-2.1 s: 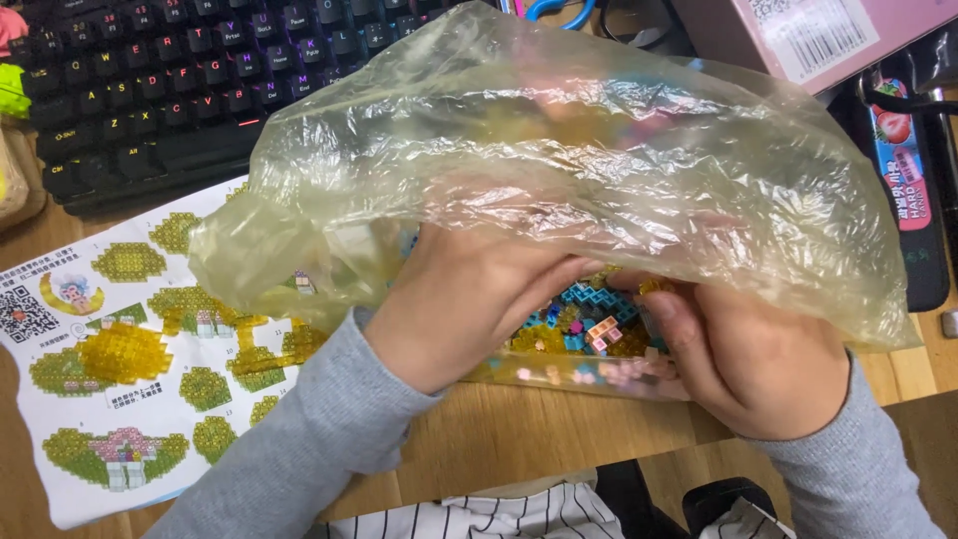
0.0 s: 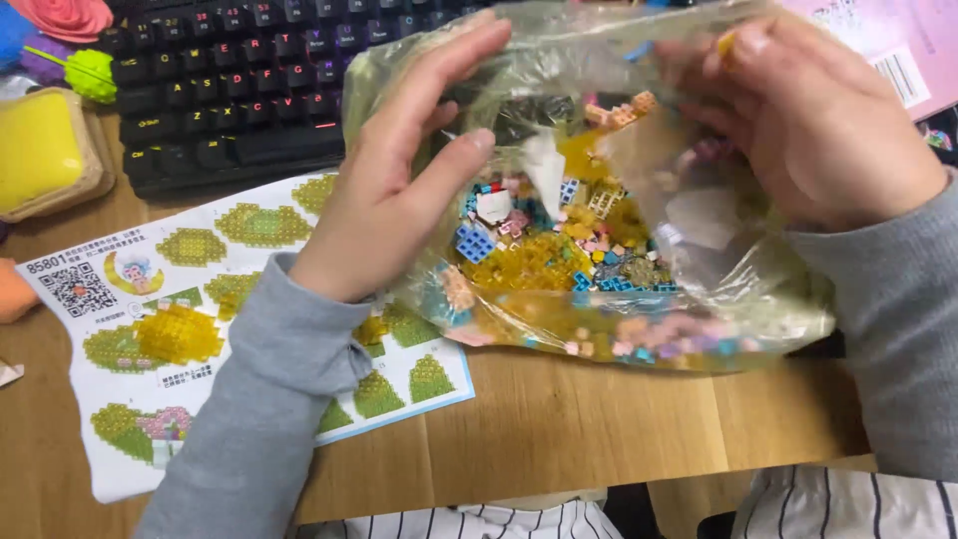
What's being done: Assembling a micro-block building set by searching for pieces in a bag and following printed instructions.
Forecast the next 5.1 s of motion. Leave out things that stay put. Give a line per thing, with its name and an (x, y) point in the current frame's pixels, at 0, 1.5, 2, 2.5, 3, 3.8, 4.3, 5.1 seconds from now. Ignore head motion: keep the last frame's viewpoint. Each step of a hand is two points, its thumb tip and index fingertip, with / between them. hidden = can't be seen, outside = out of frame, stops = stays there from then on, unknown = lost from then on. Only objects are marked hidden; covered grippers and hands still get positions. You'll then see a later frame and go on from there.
translucent yellow plastic bag of micro-blocks: (591, 195) (575, 208) (578, 219) (570, 217) (570, 215) (570, 218) (569, 215) (576, 215)
small translucent yellow brick: (728, 48) (550, 175) (560, 170) (560, 170) (562, 170) (562, 173) (565, 196) (573, 189)
left hand: (483, 140)/(504, 38) (495, 223)/(478, 217) (498, 230)/(484, 216) (493, 228)/(478, 226) (502, 236)/(488, 218) (497, 242)/(486, 237) (501, 249)/(500, 256) (520, 247)/(524, 232)
right hand: (738, 50)/(729, 61) (564, 182)/(529, 175) (567, 186)/(530, 176) (567, 186)/(531, 174) (574, 184)/(532, 183) (574, 185)/(534, 178) (573, 195)/(545, 220) (592, 191)/(572, 180)

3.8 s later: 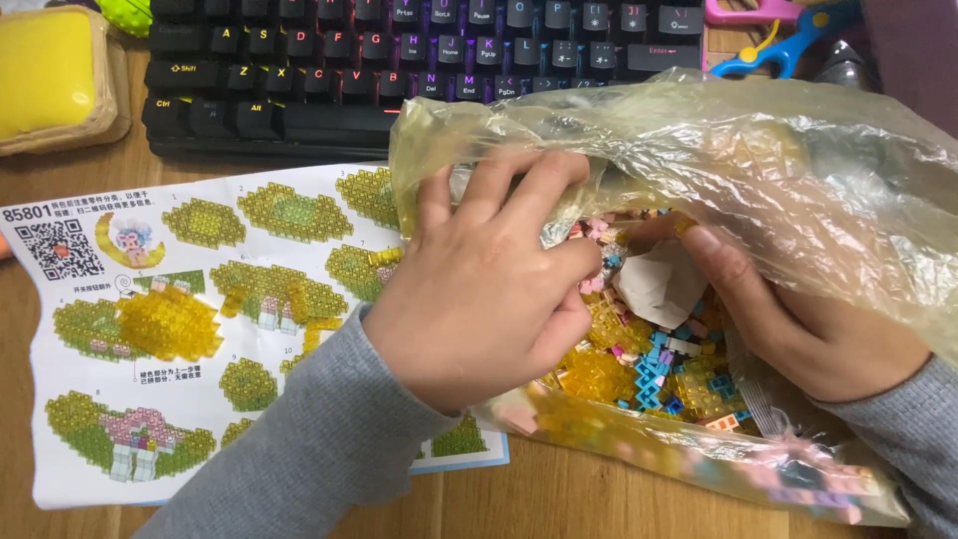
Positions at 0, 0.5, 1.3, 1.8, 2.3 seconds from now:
translucent yellow plastic bag of micro-blocks: (678, 281) (679, 279) (687, 280) (695, 275) (645, 281)
small translucent yellow brick: (681, 226) (683, 257) (686, 246) (687, 245) hidden
left hand: (579, 291)/(560, 278) (582, 300)/(573, 306) (609, 304)/(612, 285) (639, 287)/(675, 295) (262, 184)/(267, 180)
right hand: (698, 246)/(637, 222) (704, 261)/(642, 276) (719, 257)/(682, 234) (721, 259)/(678, 251) (708, 259)/(673, 258)

